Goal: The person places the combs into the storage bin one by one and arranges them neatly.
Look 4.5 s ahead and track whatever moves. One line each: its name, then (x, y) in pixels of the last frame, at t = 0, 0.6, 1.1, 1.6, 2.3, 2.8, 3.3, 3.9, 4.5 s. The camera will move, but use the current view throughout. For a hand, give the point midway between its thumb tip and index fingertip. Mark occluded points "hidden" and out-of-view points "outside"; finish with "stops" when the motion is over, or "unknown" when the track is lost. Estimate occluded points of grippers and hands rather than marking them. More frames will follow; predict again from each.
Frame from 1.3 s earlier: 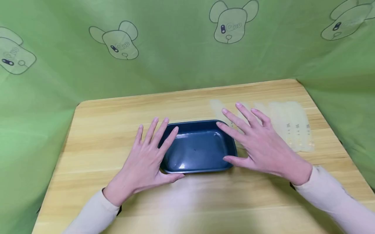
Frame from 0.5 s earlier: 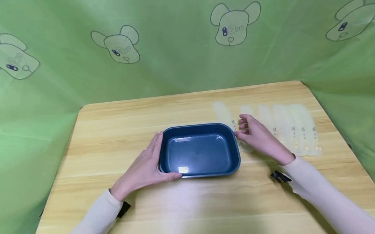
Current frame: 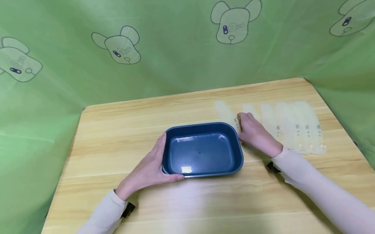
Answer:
translucent cream comb: (228, 119) (228, 117) (233, 117) (234, 110) (217, 124) (209, 134) (205, 144) (203, 154) (202, 159)
right hand: (245, 122) (243, 121) (250, 117) (253, 111) (237, 122) (230, 129) (224, 137) (220, 146) (218, 150)

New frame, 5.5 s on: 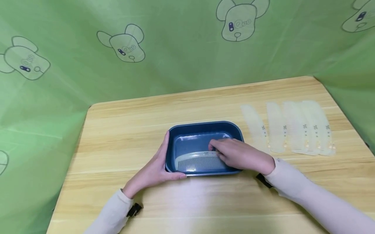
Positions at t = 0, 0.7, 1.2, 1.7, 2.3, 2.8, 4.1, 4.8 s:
translucent cream comb: (256, 127) (256, 127) (256, 127) (256, 127) (256, 127) (256, 127) (254, 127) (249, 121)
right hand: (222, 151) (222, 153) (219, 153) (225, 141) (242, 128) (252, 124) (265, 127) (263, 124)

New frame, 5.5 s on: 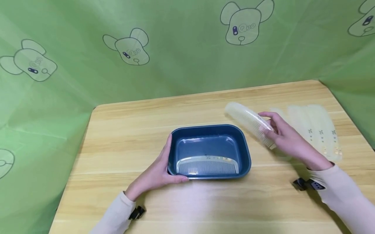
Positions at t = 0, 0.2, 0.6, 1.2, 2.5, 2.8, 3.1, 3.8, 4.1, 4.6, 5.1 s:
translucent cream comb: (251, 124) (250, 122) (242, 124) (224, 139) (207, 158) (206, 164) stops
right hand: (268, 121) (268, 119) (261, 122) (244, 134) (221, 151) (222, 154) (223, 156) (221, 158) (220, 157) (221, 149) (233, 136)

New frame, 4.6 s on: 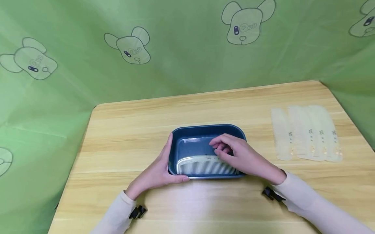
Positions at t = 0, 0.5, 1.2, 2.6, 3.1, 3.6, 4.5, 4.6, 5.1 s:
translucent cream comb: (282, 133) (282, 133) (282, 133) (282, 133) (282, 133) (281, 131) (279, 131) (277, 132) (274, 130)
right hand: (222, 149) (233, 135) (248, 131) (279, 129) (283, 130) (289, 133) (291, 133) (290, 133) (286, 132)

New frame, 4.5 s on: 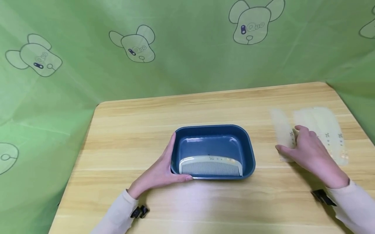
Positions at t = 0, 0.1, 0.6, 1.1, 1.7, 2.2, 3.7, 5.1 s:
translucent cream comb: (284, 133) (282, 133) (279, 131) (277, 131) (266, 126) (255, 128) (220, 145) (211, 165)
right hand: (296, 135) (295, 135) (291, 134) (291, 130) (284, 128) (275, 128) (240, 142) (230, 158)

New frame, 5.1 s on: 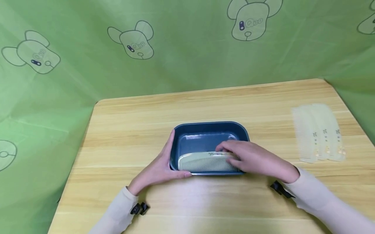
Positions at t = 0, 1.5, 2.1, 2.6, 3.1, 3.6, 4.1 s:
right hand: (229, 155) (235, 146) (257, 140) (278, 133) (295, 134) (302, 136) (310, 139)

